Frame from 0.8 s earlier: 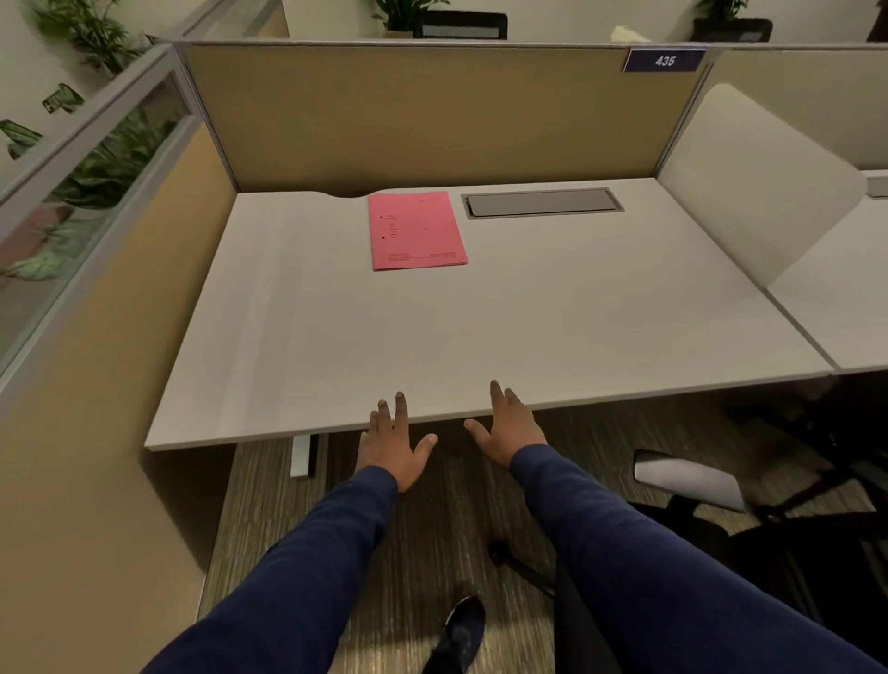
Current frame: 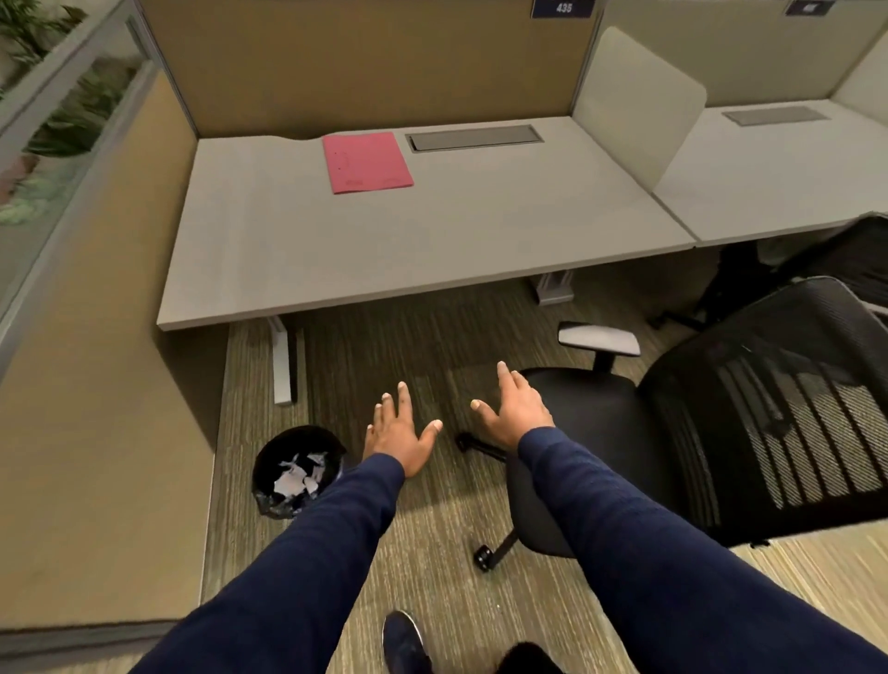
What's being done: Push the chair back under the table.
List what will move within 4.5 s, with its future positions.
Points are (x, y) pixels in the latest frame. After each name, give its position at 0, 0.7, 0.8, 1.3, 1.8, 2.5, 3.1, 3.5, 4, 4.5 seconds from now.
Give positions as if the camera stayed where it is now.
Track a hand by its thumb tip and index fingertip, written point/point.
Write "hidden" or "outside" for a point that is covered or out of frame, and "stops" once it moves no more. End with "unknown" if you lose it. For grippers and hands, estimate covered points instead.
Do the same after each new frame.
black mesh-back office chair: (659, 434) (659, 434) (659, 434) (659, 434) (637, 427) (615, 441) (585, 448) (560, 435) (529, 407) (497, 376)
left hand: (436, 422)/(398, 384) (646, 595)/(581, 545) (682, 606)/(614, 552) (793, 556)/(716, 515) outside outside (872, 536)/(833, 478) (776, 502)/(726, 483) (665, 442)/(621, 426) (582, 370)/(550, 357)
right hand: (474, 400)/(504, 363) (733, 566)/(751, 497) (779, 569)/(795, 499) outside outside outside (886, 464)/(843, 430) (794, 470)/(765, 435) (716, 434)/(675, 386) (622, 362)/(607, 331)

